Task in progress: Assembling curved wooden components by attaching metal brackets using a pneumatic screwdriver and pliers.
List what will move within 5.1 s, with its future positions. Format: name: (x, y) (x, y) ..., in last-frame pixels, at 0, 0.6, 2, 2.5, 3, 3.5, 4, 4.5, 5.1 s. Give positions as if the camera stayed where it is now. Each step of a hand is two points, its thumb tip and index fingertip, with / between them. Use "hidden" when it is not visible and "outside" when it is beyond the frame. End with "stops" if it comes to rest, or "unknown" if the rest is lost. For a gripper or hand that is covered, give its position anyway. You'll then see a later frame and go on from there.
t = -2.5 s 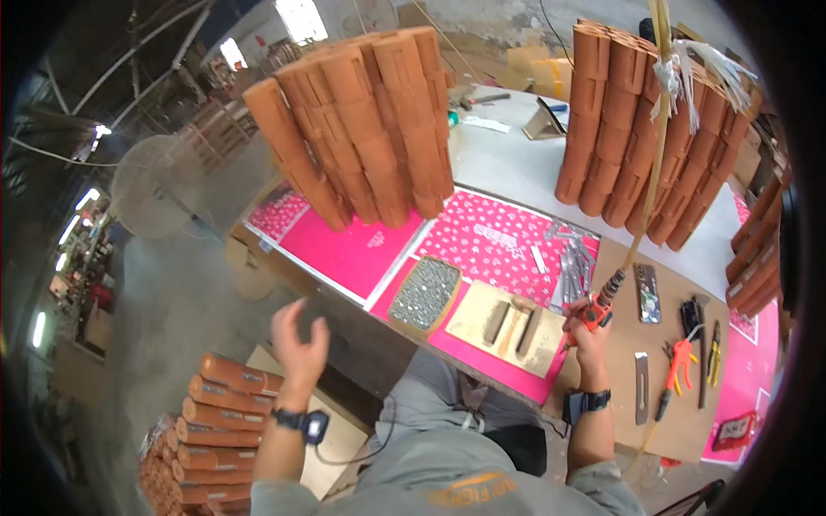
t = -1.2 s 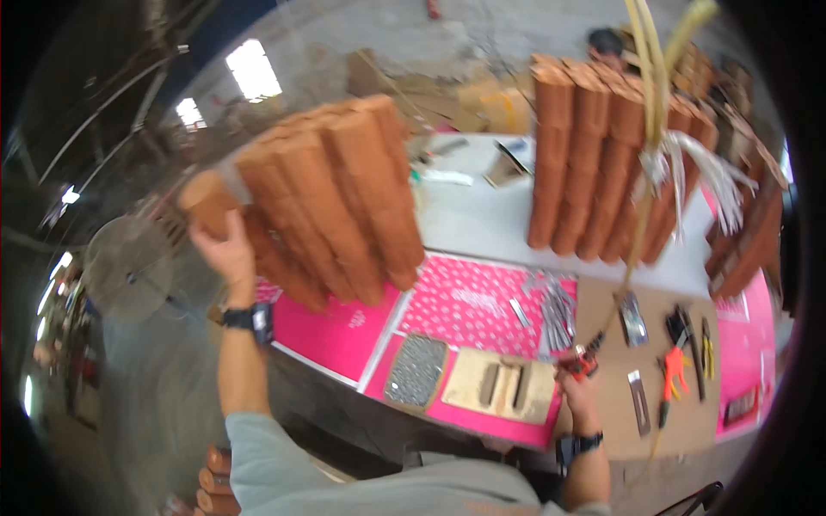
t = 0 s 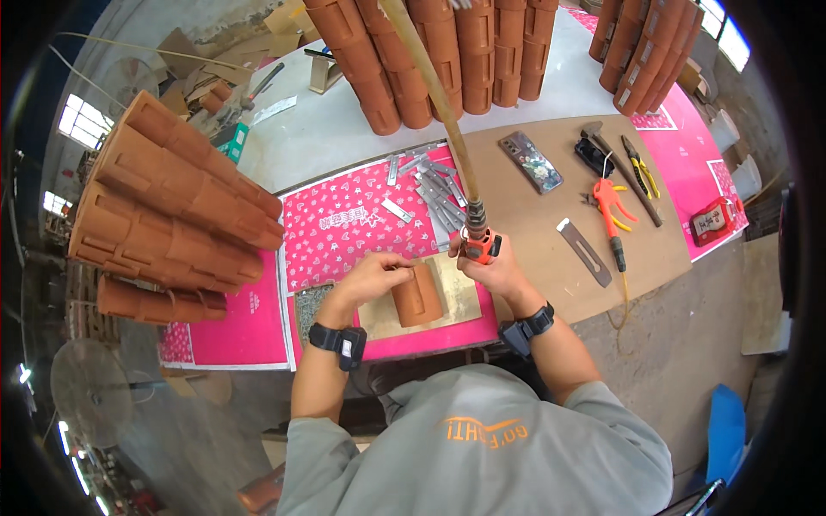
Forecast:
red pneumatic screwdriver: (479, 245) (501, 244) (480, 206) (475, 197) (476, 206) hidden hidden hidden hidden
flat metal bracket: (398, 210) hidden (408, 237) (414, 238) (424, 253) (424, 266) hidden hidden (433, 243)
left hand: (410, 275)/(410, 270) (408, 222)/(414, 205) (413, 240)/(397, 220) (419, 241)/(410, 220) (428, 249)/(417, 235) (442, 281)/(418, 249) (456, 287)/(429, 238) (460, 287)/(430, 233) (441, 247)/(436, 235)
right hand: (462, 263)/(454, 245) (478, 265)/(475, 252) (469, 226)/(462, 216) (463, 210)/(457, 202) (465, 220)/(459, 206) (469, 224)/(464, 204) (465, 226)/(461, 203) (467, 228)/(464, 200) (472, 233)/(470, 199)

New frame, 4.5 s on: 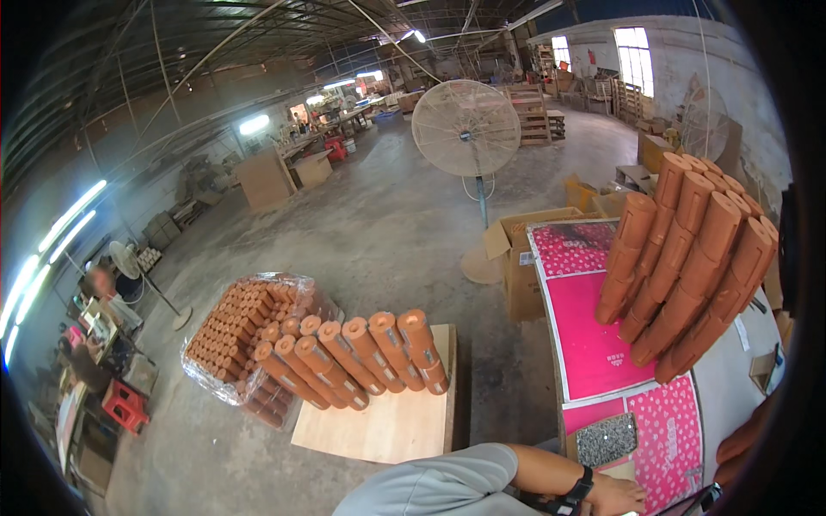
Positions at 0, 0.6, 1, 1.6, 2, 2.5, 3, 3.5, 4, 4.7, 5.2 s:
small silver screw: hidden hidden hidden hidden hidden hidden hidden (595, 506) outside stops
left hand: outside/(640, 508) outside/(636, 512) outside/(639, 510) outside (609, 466)/(618, 458) (600, 446)/(599, 445) (616, 445)/(616, 441) (593, 503)/(599, 504) outside stops

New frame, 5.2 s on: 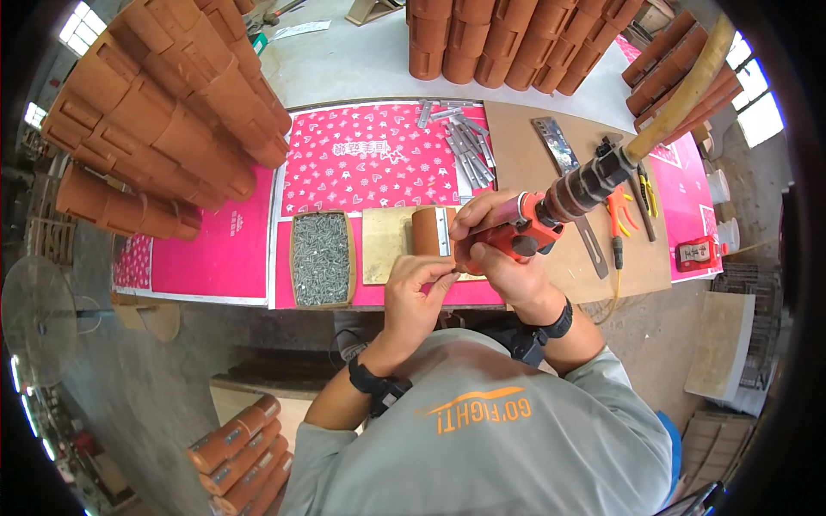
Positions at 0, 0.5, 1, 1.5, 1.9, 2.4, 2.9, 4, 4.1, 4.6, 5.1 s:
red pneumatic screwdriver: (523, 228) (494, 197) (492, 203) (492, 213) (486, 205) (488, 193) (513, 193) (522, 188) (522, 188) (519, 190) (495, 166)
curved brown wooden component: (431, 231) (443, 243) (439, 244) (437, 243) (438, 235) (438, 235) (438, 235) (438, 235) (438, 235) (438, 235) (448, 243)
small silver screw: (456, 271) (447, 239) hidden hidden hidden hidden hidden hidden hidden hidden hidden
small silver screw: hidden hidden hidden hidden hidden hidden (333, 247) (437, 255) (438, 255) (441, 254) (441, 219)
left hand: (452, 276)/(447, 268) (446, 247)/(441, 240) (460, 270)/(434, 220) (461, 274)/(431, 220) (356, 249)/(340, 227) (321, 255)/(317, 252) (328, 247)/(323, 239) (438, 261)/(434, 256) (438, 261)/(435, 256) (440, 261)/(437, 254) (440, 226)/(439, 217)
right hand: (475, 250)/(470, 227) (459, 206)/(453, 187) (454, 216)/(448, 196) (454, 223)/(452, 209) (448, 220)/(444, 200) (451, 211)/(451, 185) (476, 206)/(478, 180) (478, 208)/(470, 178) (478, 207)/(470, 177) (474, 212)/(468, 184) (459, 177)/(456, 156)

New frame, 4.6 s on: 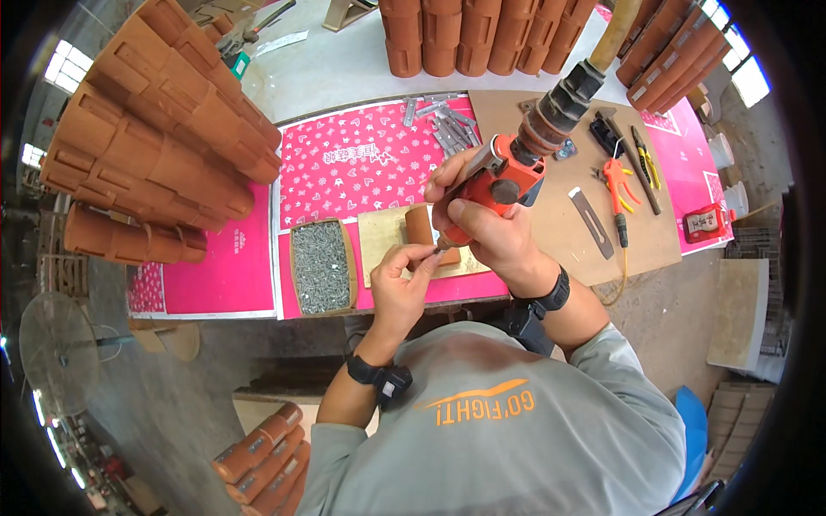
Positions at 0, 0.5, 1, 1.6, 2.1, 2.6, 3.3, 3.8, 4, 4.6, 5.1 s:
red pneumatic screwdriver: (497, 181) (476, 158) (476, 163) (467, 169) (485, 187) (471, 194) (516, 225) (524, 219) stops
curved brown wooden component: (423, 230) (441, 240) (433, 231) (440, 232) (441, 233) (430, 239) stops
flat metal bracket: hidden hidden hidden hidden hidden hidden hidden (458, 169) (446, 168) (423, 198) (426, 217)
small silver screw: (436, 252) (435, 216) hidden hidden hidden hidden hidden hidden hidden hidden hidden
left hand: (436, 258)/(433, 251) (435, 223)/(432, 214) (455, 255)/(417, 202) (466, 266)/(425, 198) (444, 264)/(428, 199) (430, 282)/(404, 210) (432, 179)/(433, 158) (438, 180)/(450, 171) (429, 175)/(435, 164) (432, 202)/(424, 174) (433, 217)/(431, 194)
right hand: (454, 209)/(445, 181) (440, 173)/(435, 153) (445, 180)/(443, 155) (433, 185)/(432, 169) (463, 205)/(461, 179) (454, 213)/(447, 191) (494, 237)/(490, 220) (505, 231)/(501, 215) stops

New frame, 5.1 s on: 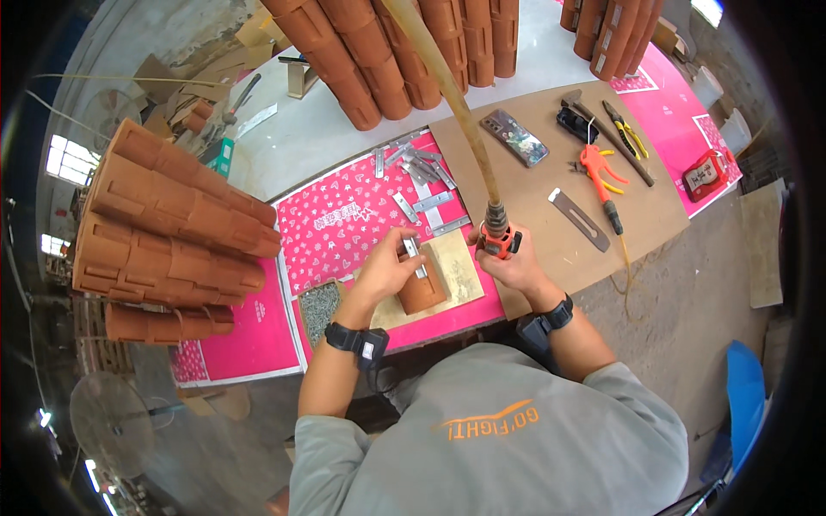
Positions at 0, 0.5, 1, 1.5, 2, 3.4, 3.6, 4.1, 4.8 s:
red pneumatic screwdriver: (497, 239) (498, 237) (501, 236) (503, 236) (502, 234) (490, 218) (446, 230) (445, 230) (447, 239)
flat metal bracket: (416, 258) (422, 274) (419, 274) (421, 274) (420, 274) (406, 280) stops
small silver screw: hidden hidden hidden hidden hidden (399, 303) (424, 295) (429, 292) (431, 282)
left hand: (421, 257)/(415, 235) (438, 303)/(412, 243) (438, 307)/(409, 246) (420, 271)/(415, 252) (420, 270)/(413, 251) (394, 307)/(397, 302) (419, 302)/(425, 293) (426, 301)/(430, 289) (434, 295)/(427, 288)
right hand: (483, 256)/(474, 239) (483, 256)/(474, 239) (483, 254)/(475, 237) (483, 253)/(477, 238) (480, 253)/(475, 239) (460, 246)/(448, 215) (420, 264)/(397, 231) (418, 258)/(397, 231) (420, 270)/(406, 251)

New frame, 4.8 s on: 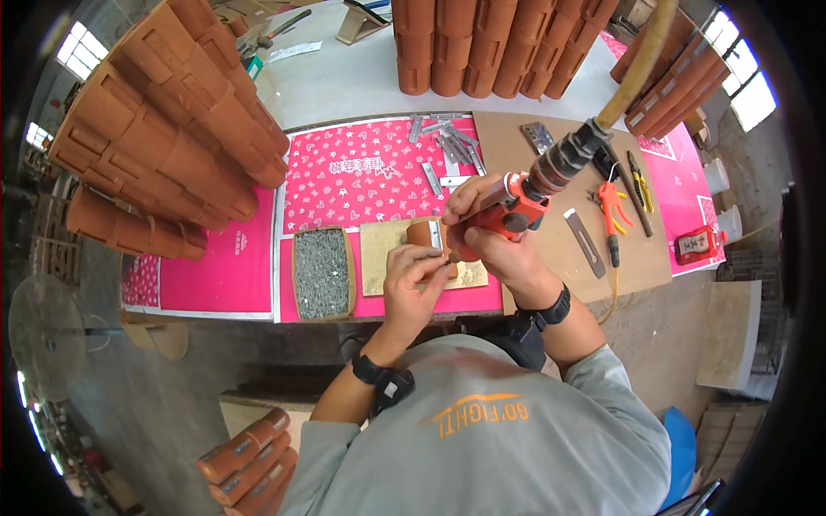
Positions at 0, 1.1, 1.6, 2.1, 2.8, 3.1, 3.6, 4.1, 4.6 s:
red pneumatic screwdriver: (508, 210) (485, 215) (471, 220) (471, 212) (509, 168) (513, 175) (503, 182) (486, 187) (476, 186)
curved brown wooden component: (427, 240) (435, 255) stops
small silver screw: hidden hidden hidden hidden (418, 255) (437, 249) (438, 250) (439, 238) (432, 231)
left hand: (445, 270)/(442, 261) (453, 279)/(424, 229) (376, 258)/(359, 235) (333, 262)/(330, 260) (415, 255)/(413, 239) (436, 254)/(436, 247) (437, 257)/(436, 252) (438, 248)/(436, 240) (434, 242)/(430, 233)
right hand: (469, 233)/(465, 209) (452, 232)/(448, 215) (444, 239)/(440, 224) (443, 231)/(435, 211) (481, 188)/(472, 163) (482, 197)/(474, 170) (471, 207)/(464, 177) (457, 207)/(456, 185) (447, 203)/(442, 181)

